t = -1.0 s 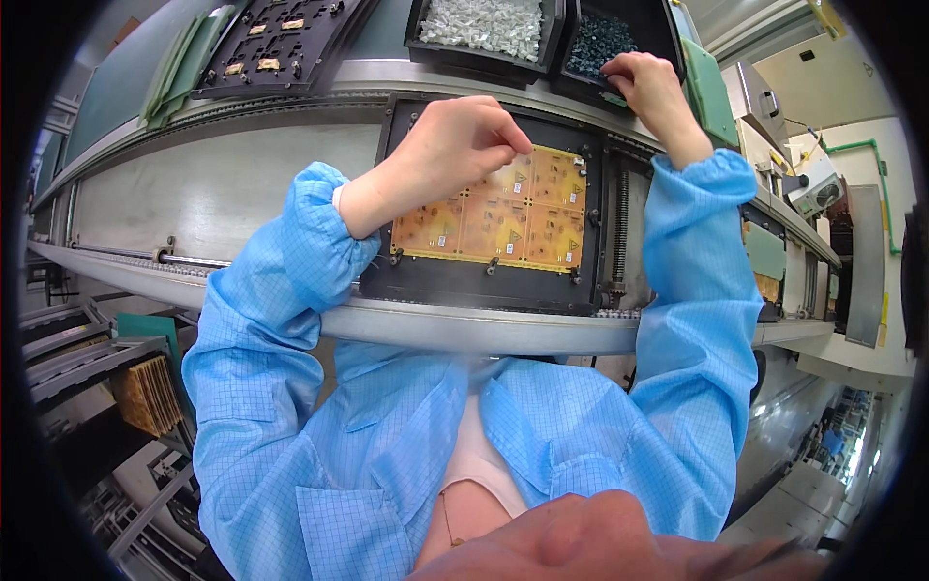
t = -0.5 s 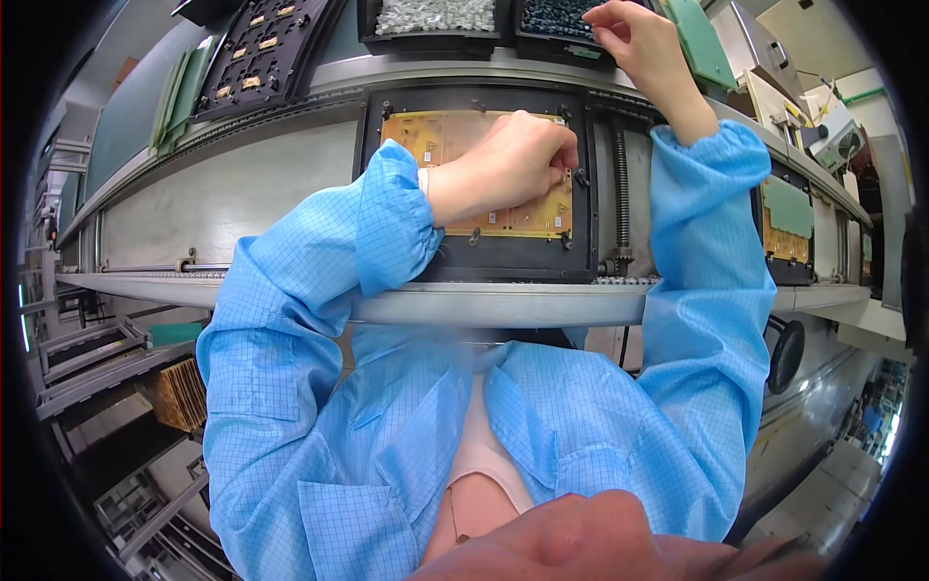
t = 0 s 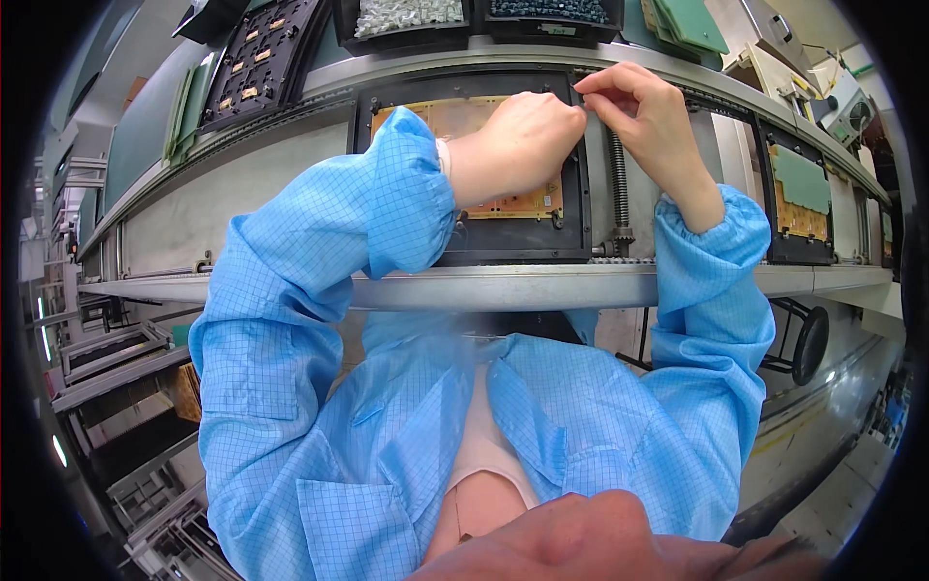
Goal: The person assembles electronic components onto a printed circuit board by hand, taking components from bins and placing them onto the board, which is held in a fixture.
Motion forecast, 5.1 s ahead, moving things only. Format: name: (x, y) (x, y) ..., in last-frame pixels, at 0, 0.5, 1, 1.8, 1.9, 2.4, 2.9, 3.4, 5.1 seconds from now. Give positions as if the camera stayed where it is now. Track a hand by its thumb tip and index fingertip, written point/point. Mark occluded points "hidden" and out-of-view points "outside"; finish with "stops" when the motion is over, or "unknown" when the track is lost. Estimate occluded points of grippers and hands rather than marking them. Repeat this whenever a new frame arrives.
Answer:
small white connector: (545, 154) (566, 175) stops
small dark blue component: (579, 96) (605, 164) (592, 183) (589, 184) (593, 187) (584, 184) stops
small white connector: hidden hidden hidden hidden hidden hidden (436, 78) (480, 110) (513, 116)
left hand: (548, 147)/(555, 140) (485, 29)/(474, 23) (449, 19)/(443, 20) (448, 28)/(456, 22) (449, 31)/(457, 24) (446, 45)/(446, 46) (445, 80)/(452, 78) (484, 111)/(483, 113) (443, 15)/(436, 12)
right hand: (595, 96)/(584, 83) (613, 162)/(603, 147) (603, 185)/(591, 169) (610, 186)/(604, 157) (613, 186)/(606, 158) (610, 185)/(596, 162) (613, 138)/(595, 118) (577, 11)/(573, 3) (585, 131)/(574, 119)

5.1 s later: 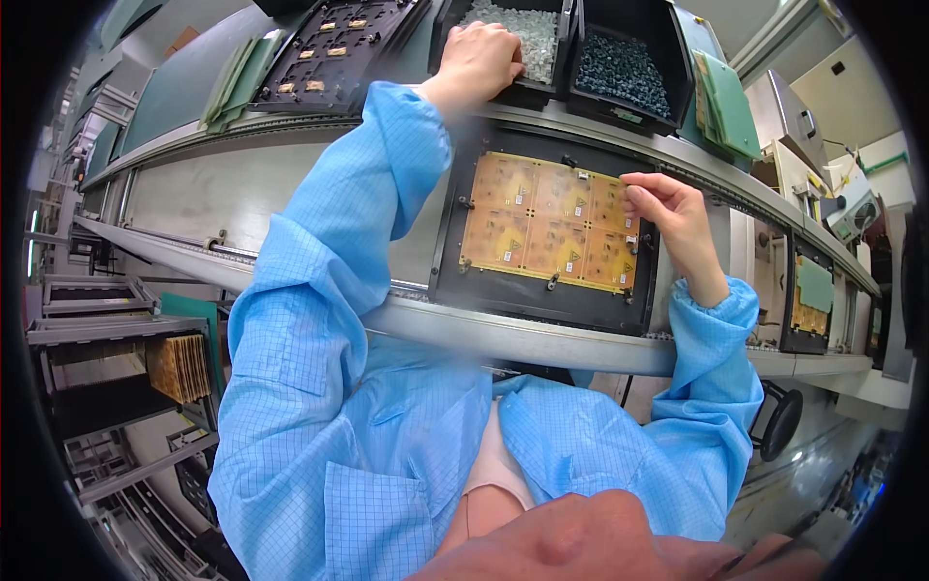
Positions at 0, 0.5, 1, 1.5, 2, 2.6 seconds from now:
small dark blue component: (626, 183) (609, 188) (605, 188) (594, 182) (590, 184) hidden
small white connector: hidden hidden hidden (537, 49) (516, 127) hidden
left hand: (521, 57)/(514, 53) (522, 60)/(516, 55) (558, 46)/(555, 41) (533, 56)/(531, 49) (505, 132)/(513, 124) (578, 198)/(586, 191)
right hand: (632, 189)/(622, 177) (617, 191)/(608, 182) (619, 193)/(616, 186) (610, 188)/(608, 179) (634, 97)/(628, 89) (621, 59)/(612, 56)

